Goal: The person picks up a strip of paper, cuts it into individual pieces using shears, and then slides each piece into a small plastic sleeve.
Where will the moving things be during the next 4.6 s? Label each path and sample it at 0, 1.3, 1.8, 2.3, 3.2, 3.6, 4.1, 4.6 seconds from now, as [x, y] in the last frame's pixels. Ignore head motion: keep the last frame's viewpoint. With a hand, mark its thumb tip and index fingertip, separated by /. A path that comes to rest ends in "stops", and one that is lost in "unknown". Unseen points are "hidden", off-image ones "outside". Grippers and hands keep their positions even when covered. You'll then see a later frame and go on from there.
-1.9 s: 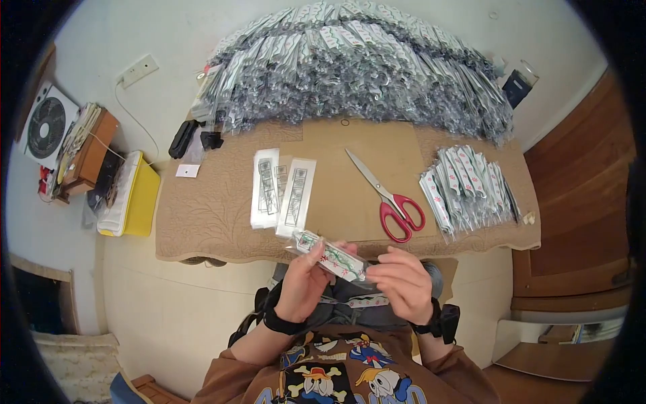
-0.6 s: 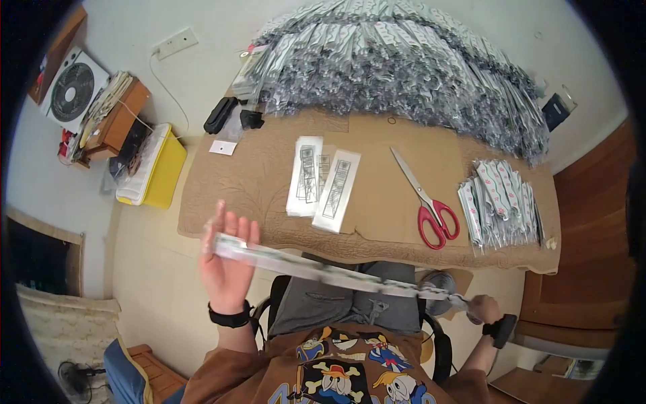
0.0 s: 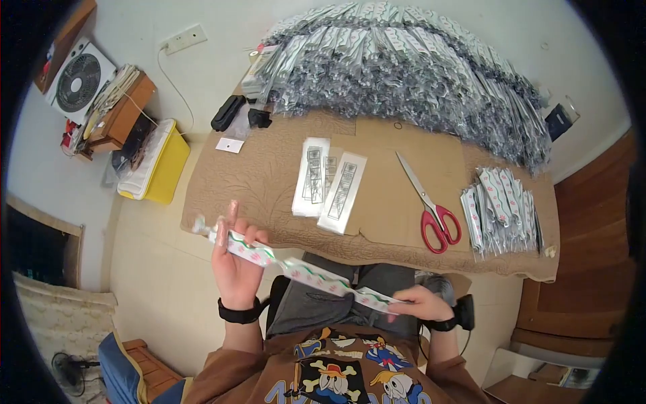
red-handled shears: [428, 204] [428, 204] [428, 204] [428, 204] [427, 207] [388, 295] [398, 268] [437, 205]
long patterned paper strip: [311, 276] [337, 266] [368, 276] [374, 261] [302, 283] [333, 231] [341, 243] [370, 265]
left hand: [222, 221]/[242, 201] [281, 225]/[311, 208] [351, 241]/[367, 228] [341, 240]/[366, 221] [166, 224]/[174, 208] [297, 224]/[313, 207] [321, 220]/[335, 212] [405, 311]/[414, 310]
right hand: [392, 311]/[391, 314] [405, 312]/[398, 312] [378, 291]/[368, 295] [394, 287]/[379, 293] [444, 227]/[446, 204] [387, 344]/[381, 295] [397, 298]/[401, 273] [408, 275]/[406, 259]

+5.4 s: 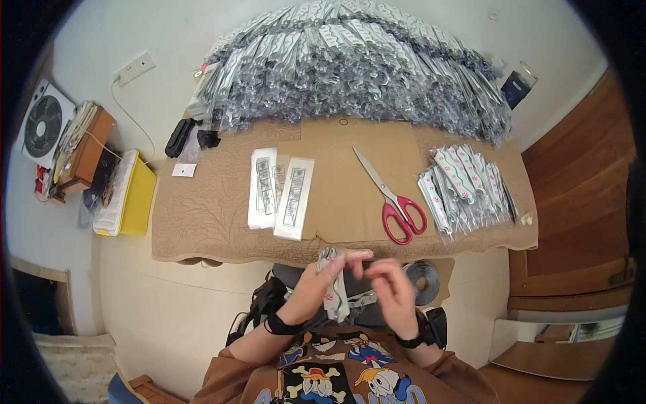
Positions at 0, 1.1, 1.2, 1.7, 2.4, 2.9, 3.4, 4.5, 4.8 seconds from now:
folded patterned paper piece: [334, 285] [398, 239] [398, 240] [395, 224] [366, 272] [364, 262] [359, 260] [349, 253] [458, 182]
clear printed plastic sleeve: hidden [296, 192] [297, 196] [362, 266] [304, 221] [306, 224] [333, 226] [349, 253] [458, 182]
left hand: [346, 259]/[367, 256] [296, 222]/[297, 199] [281, 213]/[283, 194] [362, 280]/[370, 266] [320, 226]/[332, 215] [326, 231]/[339, 223] [360, 256]/[372, 246] [337, 235]/[356, 233] [352, 295]/[370, 302]
right hand: [369, 285]/[367, 275] [397, 259]/[396, 247] [402, 259]/[399, 248] [396, 246]/[391, 235] [384, 280]/[372, 277] [380, 274]/[368, 271] [378, 267]/[365, 267] [391, 281]/[386, 272] [482, 236]/[470, 220]

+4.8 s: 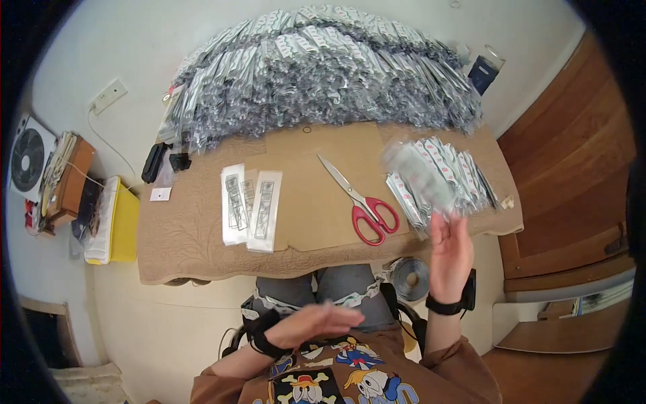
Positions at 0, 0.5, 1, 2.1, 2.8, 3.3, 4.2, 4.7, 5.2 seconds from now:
long patterned paper strip: [338, 301] [325, 300] [265, 290] [278, 289] [252, 285] [296, 293] [261, 289] [258, 286] [222, 286]
folded patterned paper piece: [422, 177] [413, 167] stops
clear printed plastic sleeve: [422, 177] [413, 167] stops
left hand: [329, 301]/[351, 306] [312, 283]/[333, 280] [152, 263]/[166, 238] [278, 260]/[296, 240] [202, 252]/[222, 225] [290, 262]/[303, 242] [168, 238]/[198, 213] [212, 255]/[215, 249] [65, 296]/[64, 287]
right hand: [454, 228]/[441, 213] [433, 256]/[429, 236] [430, 286]/[429, 293] [315, 295]/[307, 308] [351, 305]/[352, 304] [324, 293]/[319, 309] [381, 308]/[379, 313] [333, 310]/[312, 298] [376, 224]/[377, 197]

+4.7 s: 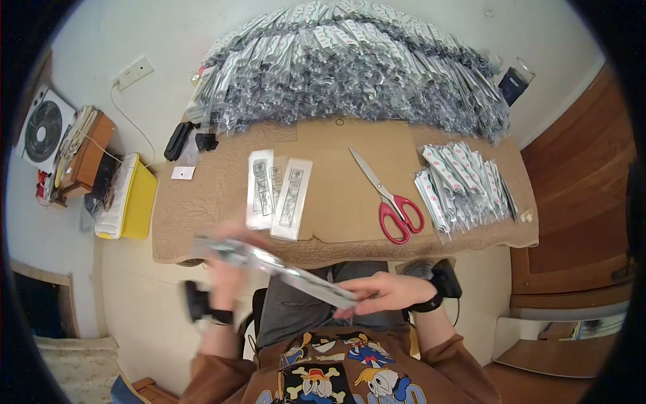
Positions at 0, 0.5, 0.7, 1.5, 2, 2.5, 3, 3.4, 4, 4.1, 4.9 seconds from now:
red-handled shears: [388, 196] [388, 196] [385, 195] [334, 290] [389, 206] stops
long patterned paper strip: [288, 273] [235, 271] [252, 274] [284, 254] [342, 293] stops
folded patterned paper piece: hidden hidden hidden hidden [321, 269] [355, 293] [331, 282] [333, 268] [377, 240] [378, 242] [372, 237]
clear printed plastic sleeve: hidden hidden hidden hidden hidden hidden hidden hidden [293, 192] [293, 196] [325, 227]
left hand: [235, 238]/[238, 232] [72, 267]/[71, 258] [126, 261]/[134, 245] [267, 238]/[277, 220] [338, 259]/[357, 254] [371, 308]/[369, 312] [344, 270]/[362, 281] [332, 251]/[344, 230] [298, 223]/[298, 204] [289, 217]/[292, 203] [342, 268]/[352, 255]
right hand: [355, 304]/[334, 291] [405, 222]/[408, 195] [402, 218]/[402, 196] [335, 321]/[334, 290] [375, 253]/[376, 229] [367, 279]/[358, 256] [367, 284]/[360, 274] [343, 281]/[338, 269] [380, 260]/[377, 246] [386, 260]/[380, 248] [381, 263]/[372, 249]

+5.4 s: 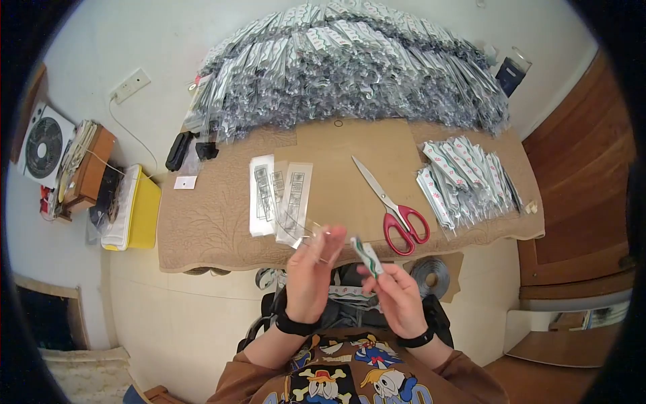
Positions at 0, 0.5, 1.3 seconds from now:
folded patterned paper piece: [369, 261] [379, 240] [368, 268]
left hand: [318, 238]/[331, 229] [322, 244]/[334, 237] [333, 249]/[346, 244]
right hand: [380, 274]/[369, 268] [387, 263]/[381, 250] [393, 275]/[379, 272]

